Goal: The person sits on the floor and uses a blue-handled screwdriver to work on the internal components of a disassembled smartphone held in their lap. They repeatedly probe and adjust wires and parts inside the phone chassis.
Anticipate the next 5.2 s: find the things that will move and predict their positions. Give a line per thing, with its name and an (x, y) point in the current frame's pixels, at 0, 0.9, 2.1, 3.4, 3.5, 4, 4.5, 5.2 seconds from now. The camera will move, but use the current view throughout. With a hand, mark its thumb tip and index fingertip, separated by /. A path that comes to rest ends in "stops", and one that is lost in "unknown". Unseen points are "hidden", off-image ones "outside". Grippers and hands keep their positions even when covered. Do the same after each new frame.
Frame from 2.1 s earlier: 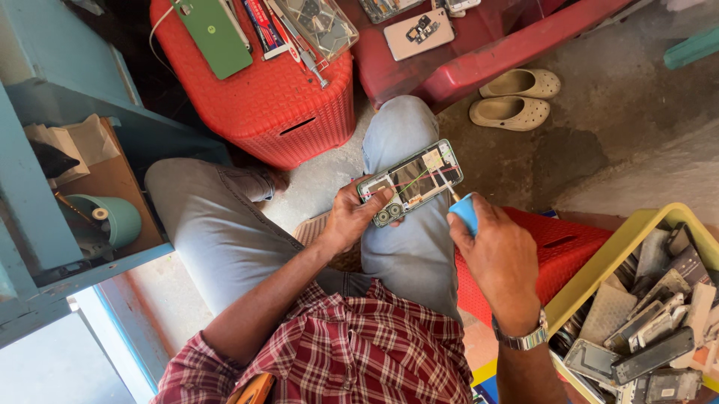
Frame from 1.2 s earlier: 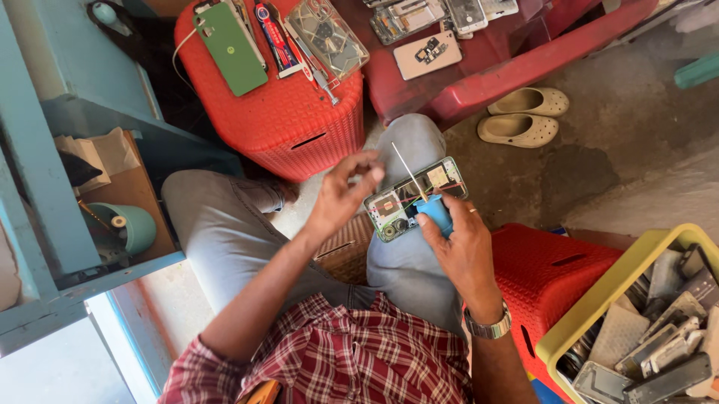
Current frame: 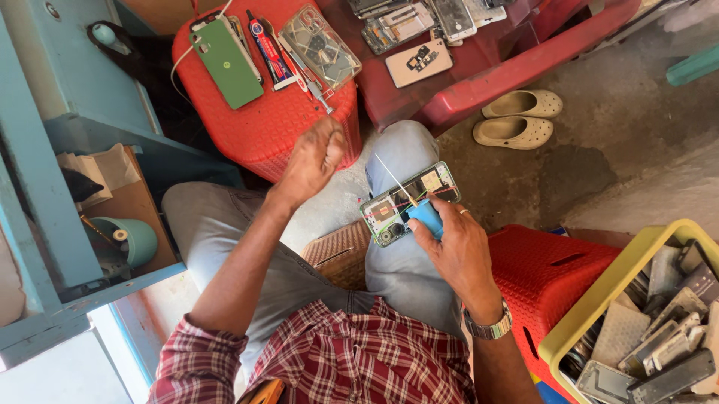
blue-handled screwdriver: (426, 217) (470, 228) (456, 232) (443, 227) (432, 227) (427, 225) stops
left hand: (338, 136)/(338, 140) (390, 209)/(388, 192) (383, 203)/(386, 193) (385, 204)/(388, 194) (384, 206)/(386, 192) (369, 165)/(376, 168) (368, 177)/(373, 171) (332, 161)/(329, 160)
right hand: (413, 223)/(430, 197) (459, 229)/(471, 219) (443, 235)/(467, 218) (429, 232)/(440, 211) (420, 230)/(432, 203) (416, 232)/(429, 202) stops

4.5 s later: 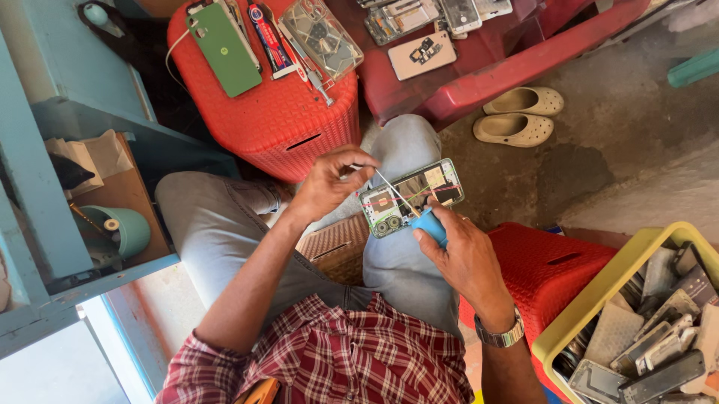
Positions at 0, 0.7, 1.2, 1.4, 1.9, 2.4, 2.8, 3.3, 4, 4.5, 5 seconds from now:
blue-handled screwdriver: (429, 227) (429, 226) (446, 229) (465, 233) (464, 232) (460, 231) (459, 233) (436, 223) (432, 221) (465, 222) (473, 223)
left hand: (371, 174)/(376, 168) (334, 157)/(331, 155) (384, 207)/(386, 199) (384, 208)/(386, 199) (385, 208)/(386, 201) (385, 207)/(386, 198) (384, 207)/(386, 199) (383, 210)/(381, 194) (344, 142)/(354, 157) (385, 206)/(389, 207) (385, 205)/(389, 206)
right hand: (417, 234)/(431, 202) (418, 235)/(432, 204) (433, 235)/(448, 217) (452, 235)/(473, 217) (452, 234)/(472, 220) (447, 236)/(466, 226) (446, 237)/(465, 217) (423, 227)/(436, 199) (420, 229)/(434, 199) (451, 225)/(469, 206) (462, 227)/(480, 211)

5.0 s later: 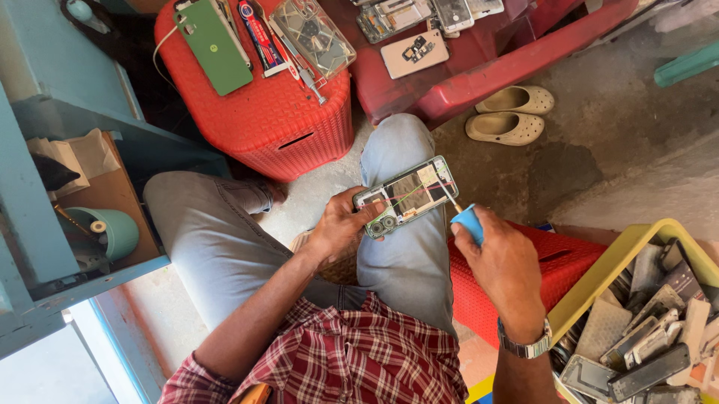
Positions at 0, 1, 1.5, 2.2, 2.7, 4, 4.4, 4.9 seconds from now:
blue-handled screwdriver: (469, 222) (447, 231) (444, 231) (443, 232) (439, 235) (445, 231) (448, 230) (442, 233)
right hand: (458, 226)/(475, 211) (436, 236)/(454, 217) (431, 237)/(452, 219) stops

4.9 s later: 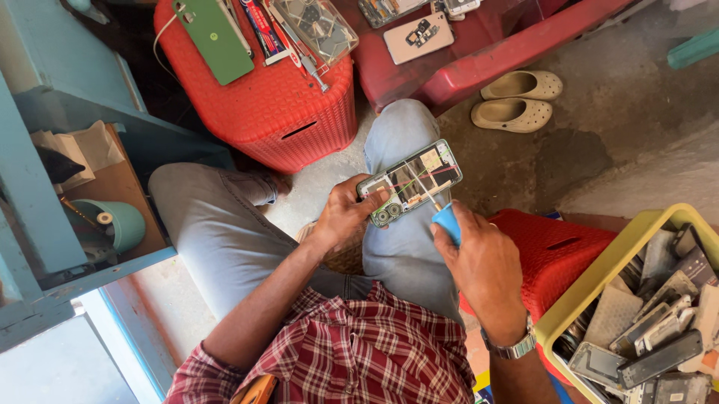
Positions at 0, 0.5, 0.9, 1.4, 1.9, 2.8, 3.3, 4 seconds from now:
blue-handled screwdriver: (447, 221) (451, 218) (450, 221) (434, 206) (430, 208) (431, 209) (447, 226) (447, 224)
left hand: (387, 193)/(390, 191) (388, 193)/(391, 192) (388, 194)/(390, 193) (390, 198)/(389, 193) (375, 148)/(377, 151) (378, 192)/(379, 174) (390, 192)/(394, 182) (391, 194)/(395, 182)
right hand: (435, 227)/(456, 204) (438, 224)/(460, 201) (438, 226)/(458, 205) (420, 214)/(437, 183) (418, 215)/(432, 186) (418, 216)/(432, 189) (433, 232)/(451, 215) (433, 231)/(452, 216)

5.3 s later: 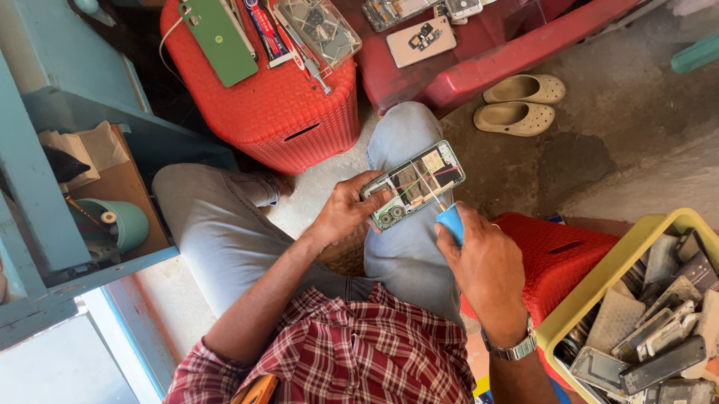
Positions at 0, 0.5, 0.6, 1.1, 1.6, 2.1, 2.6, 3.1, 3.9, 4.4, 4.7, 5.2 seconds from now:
blue-handled screwdriver: (452, 221) (453, 219) (450, 221) (451, 219) (454, 217) (460, 220) (432, 211) (432, 213) (433, 212) (465, 217) (453, 242) (436, 236)
left hand: (390, 195)/(394, 182) (390, 195)/(394, 182) (388, 196)/(392, 182) (389, 195)/(394, 181) (389, 195)/(394, 181) (391, 195)/(396, 183) (382, 176)/(384, 159) (371, 155)/(373, 160) (362, 161)/(356, 151) (384, 191)/(387, 186) (385, 199)/(391, 181) (385, 204)/(391, 181)
right hand: (439, 228)/(461, 207) (440, 226)/(461, 204) (438, 227)/(459, 204) (438, 227)/(460, 205) (442, 223)/(464, 203) (446, 223)/(470, 203) (419, 218)/(431, 189) (419, 220)/(431, 190) (420, 219)/(431, 191) (467, 214)/(466, 196) (445, 247)/(457, 227) (424, 241)/(441, 221)

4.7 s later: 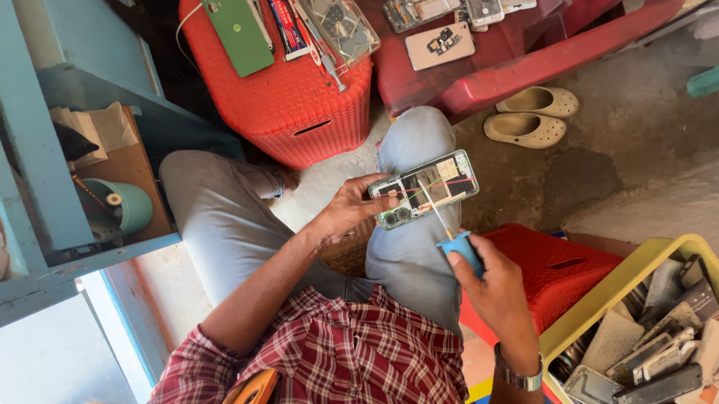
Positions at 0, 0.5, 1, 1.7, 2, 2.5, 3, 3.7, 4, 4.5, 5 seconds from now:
blue-handled screwdriver: (461, 250) (444, 243) (440, 240) (438, 238) (437, 239) (430, 243) (432, 241) (425, 246) (431, 243) stops
right hand: (452, 255)/(465, 235) (432, 247)/(450, 228) (428, 244)/(448, 227) (427, 243)/(450, 225) (426, 245)/(449, 226) (419, 251)/(442, 229) (420, 251)/(443, 227) (414, 255)/(436, 228) (419, 252)/(441, 226) stops

